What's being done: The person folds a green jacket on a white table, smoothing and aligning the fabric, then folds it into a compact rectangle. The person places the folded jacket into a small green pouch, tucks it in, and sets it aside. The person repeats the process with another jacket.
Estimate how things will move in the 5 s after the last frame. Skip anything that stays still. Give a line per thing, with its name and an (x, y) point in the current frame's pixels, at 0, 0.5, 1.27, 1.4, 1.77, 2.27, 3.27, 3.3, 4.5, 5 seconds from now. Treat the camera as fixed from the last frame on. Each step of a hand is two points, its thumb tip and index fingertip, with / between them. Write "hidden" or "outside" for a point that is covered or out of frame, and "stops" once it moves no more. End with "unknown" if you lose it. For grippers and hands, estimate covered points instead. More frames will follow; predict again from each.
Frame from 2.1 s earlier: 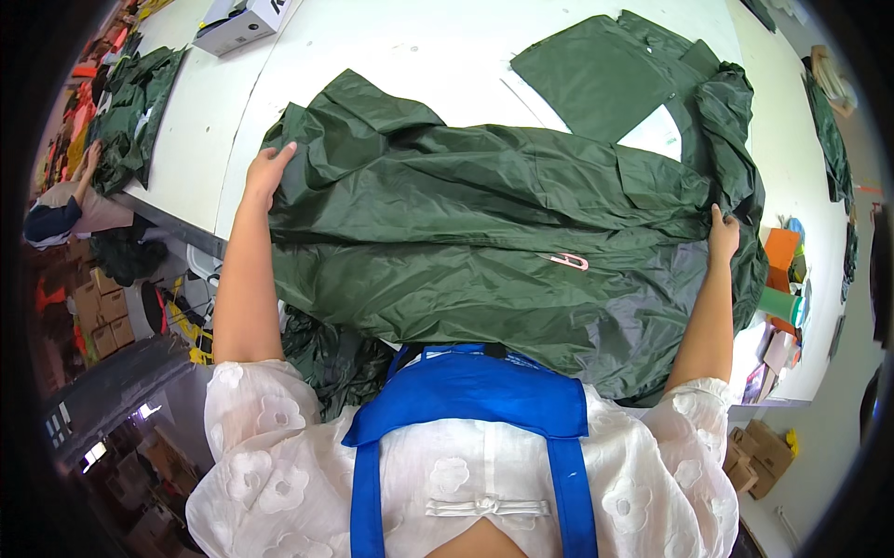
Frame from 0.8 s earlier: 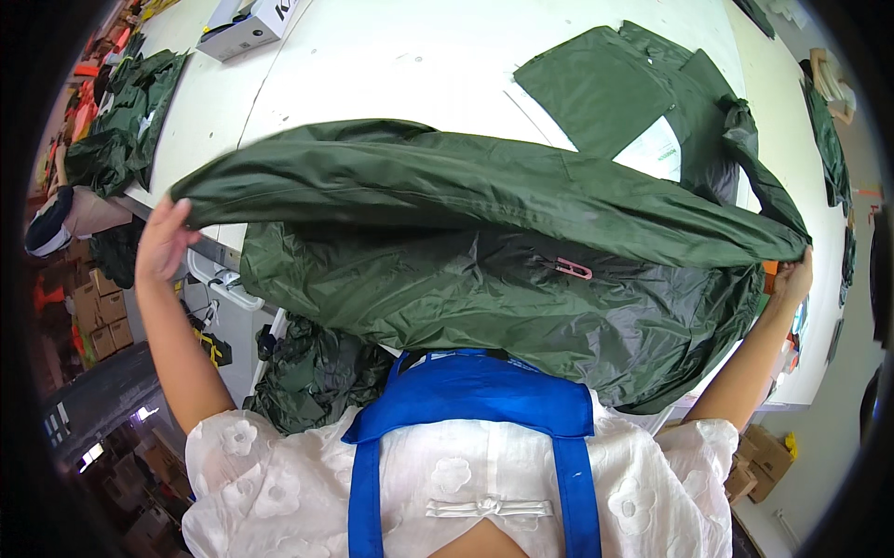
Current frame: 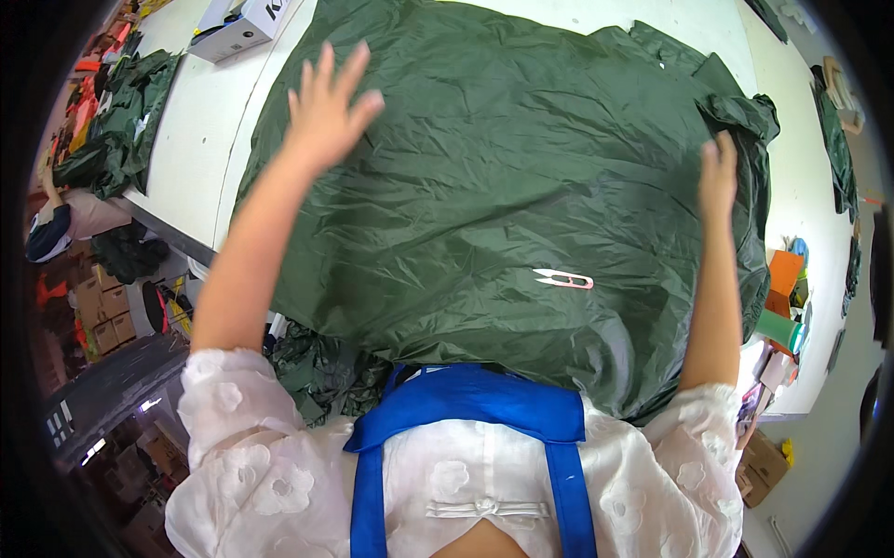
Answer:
dark green jacket: (503, 202) (495, 202) (505, 199) (511, 201) (533, 220) (542, 229) (551, 221) (555, 221) (542, 198) (491, 208)
pink thread snips: (564, 280) (558, 244) (711, 263) (741, 334) (733, 340) (721, 349) stops
right hand: (707, 145)/(720, 131) (560, 250)/(575, 212) (701, 270)/(709, 272) (732, 323)/(730, 333) (739, 295)/(738, 301) (679, 366)/(691, 370) (570, 460)/(566, 449) (576, 463)/(573, 450) (698, 340)/(702, 326) (640, 297)/(650, 273)

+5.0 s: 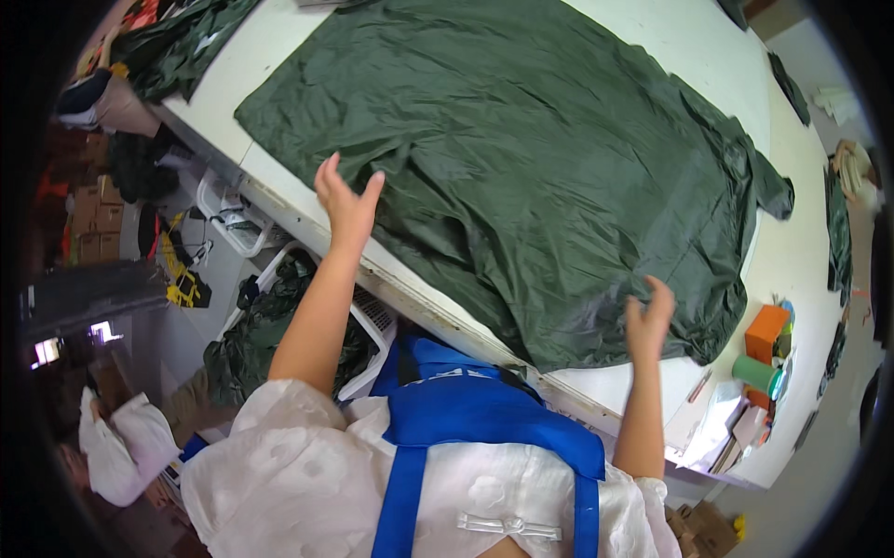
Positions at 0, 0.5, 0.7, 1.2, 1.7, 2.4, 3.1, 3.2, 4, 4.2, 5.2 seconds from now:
dark green jacket: (517, 181) (473, 167) (463, 168) (481, 173) (492, 182) (500, 169) (493, 153) (495, 157) (486, 162) (477, 157) (541, 191)
left hand: (366, 173)/(336, 157) (419, 269)/(420, 253) (408, 260)/(421, 245) (419, 273)/(412, 241) (387, 205)/(413, 196) (355, 95)/(349, 97) (396, 116)/(388, 106) (401, 103)/(394, 107) (315, 174)/(298, 159) (305, 168)/(293, 152) (508, 224)/(526, 199)
right hand: (634, 301)/(646, 278) (476, 206)/(470, 196) (475, 244)/(479, 224) (489, 270)/(507, 270) (447, 313)/(441, 285) (541, 287)/(571, 265) (576, 280)/(607, 269) (579, 281)/(611, 272) (554, 372)/(553, 353) (577, 371)/(572, 358) (671, 248)/(677, 248)

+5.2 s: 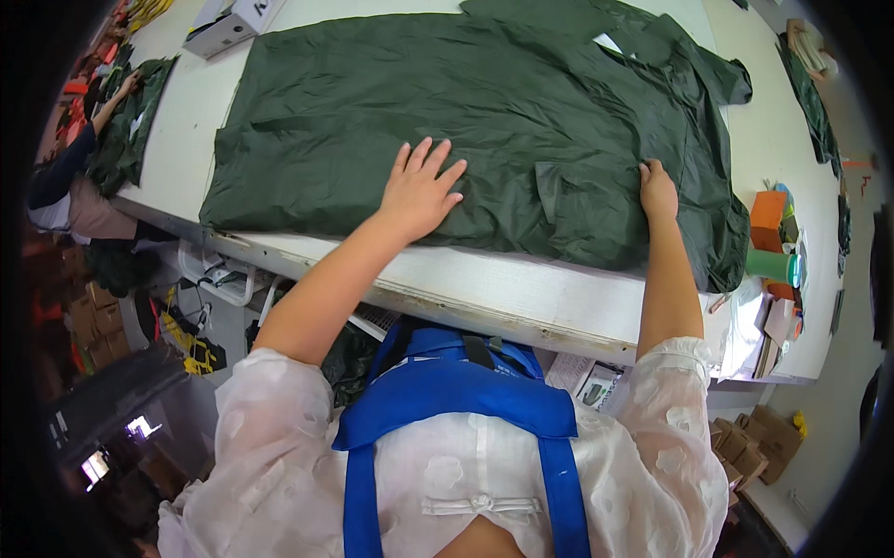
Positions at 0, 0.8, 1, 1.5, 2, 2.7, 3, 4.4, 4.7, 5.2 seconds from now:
dark green jacket: (489, 146) (536, 156) (540, 156) (531, 176) (533, 174) (553, 189) (589, 196) (556, 202) (548, 190) (589, 169)
pink thread snips: (718, 303) (718, 303) (718, 303) (718, 303) (718, 303) (718, 303) (705, 339) hidden hidden hidden
left hand: (459, 189)/(467, 158) (540, 178)/(528, 186) (542, 171)/(534, 179) (539, 257)/(535, 256) (508, 258)/(527, 245) (533, 245)/(548, 202) (588, 208)/(593, 169) (646, 226)/(655, 205) (651, 218)/(664, 191) (655, 201)/(670, 169)
right hand: (642, 163)/(649, 161) (569, 253)/(570, 254) (580, 250)/(574, 253) (601, 282)/(586, 289) (609, 272)/(623, 237) (673, 281)/(691, 264) (698, 340)/(708, 346) (722, 138)/(732, 166) (699, 108)/(714, 115) (698, 129)/(681, 121)

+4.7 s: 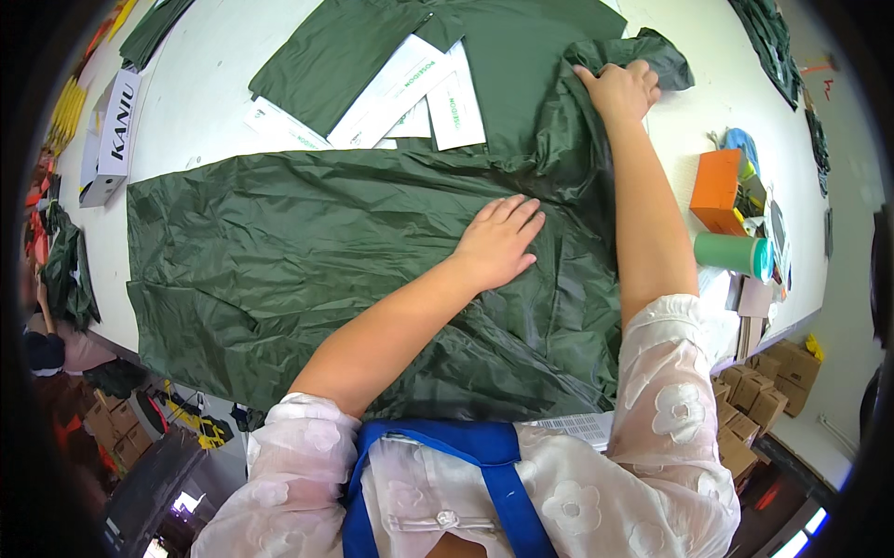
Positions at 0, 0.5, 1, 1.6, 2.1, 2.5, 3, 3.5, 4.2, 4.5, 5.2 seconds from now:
dark green jacket: (391, 265) (385, 264) (392, 309) (398, 288) (326, 292) (241, 317) (251, 361) (244, 360) (284, 293) (287, 288) (288, 273)
left hand: (532, 254)/(542, 214) (531, 233)/(544, 183) (473, 270)/(479, 246) (505, 191)/(482, 186) (251, 172)/(208, 167) (316, 325)/(310, 322) (228, 316)/(236, 303) (200, 284)/(185, 267) (215, 255)/(208, 248) (207, 229)/(201, 228) (215, 166)/(211, 174)
right hand: (583, 73)/(610, 74) (504, 164)/(478, 156) (601, 307)/(606, 281) (625, 324)/(626, 322) (534, 279)/(538, 246) (295, 263)/(305, 225) (326, 233)/(322, 220) (307, 299)/(301, 220) (504, 167)/(497, 155) (519, 141)/(520, 134) (507, 144)/(516, 139)

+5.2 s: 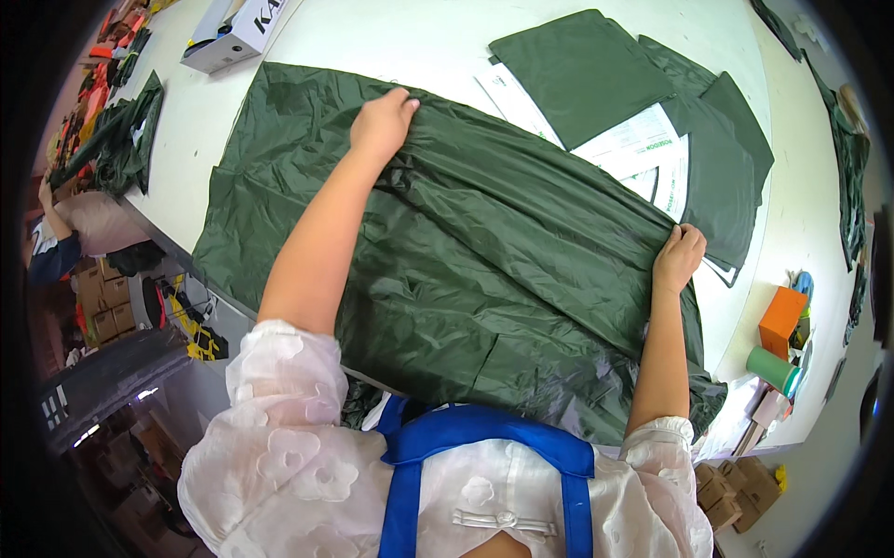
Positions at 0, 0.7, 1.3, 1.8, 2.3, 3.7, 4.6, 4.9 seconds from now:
dark green jacket: (454, 251) (445, 247) (458, 264) (406, 332) (498, 362) (354, 292) (325, 285) (331, 290)
left hand: (417, 102)/(402, 106) (404, 105)/(407, 98) (433, 118)/(445, 104) (337, 361)/(334, 356) (395, 347)/(397, 312) (233, 291)/(216, 290) (219, 188)/(214, 181) (250, 242)/(236, 216)
right hand: (677, 228)/(684, 227) (678, 230)/(688, 226) (683, 258)/(693, 239) (579, 451)/(581, 451) (703, 405)/(705, 384) (448, 375)/(436, 353) (447, 383)/(439, 359) (445, 342)/(456, 306)

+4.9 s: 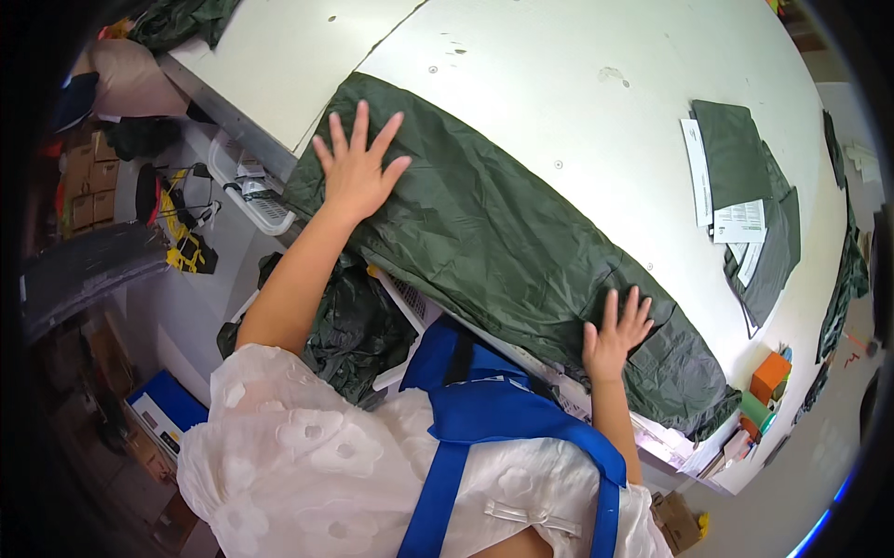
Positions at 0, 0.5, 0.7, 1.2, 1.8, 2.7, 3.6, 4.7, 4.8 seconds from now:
dark green jacket: (503, 244) (489, 215) (480, 198) (476, 193) (483, 237) (470, 247) (705, 391) (672, 363) (678, 368)
left hand: (397, 149)/(389, 110) (328, 151)/(302, 134) (332, 149)/(308, 132) (337, 146)/(331, 126) (416, 229)/(414, 201) (431, 263)/(436, 235) (654, 373)/(662, 340) (616, 337)/(630, 303) (610, 333)/(623, 298)
right hand: (587, 326)/(609, 296) (495, 297)/(491, 256) (444, 281)/(428, 244) (446, 277)/(430, 242) (446, 127)/(468, 120) (385, 160)/(373, 159) (729, 472)/(740, 473) (713, 397)/(715, 396) (726, 407)/(727, 396)

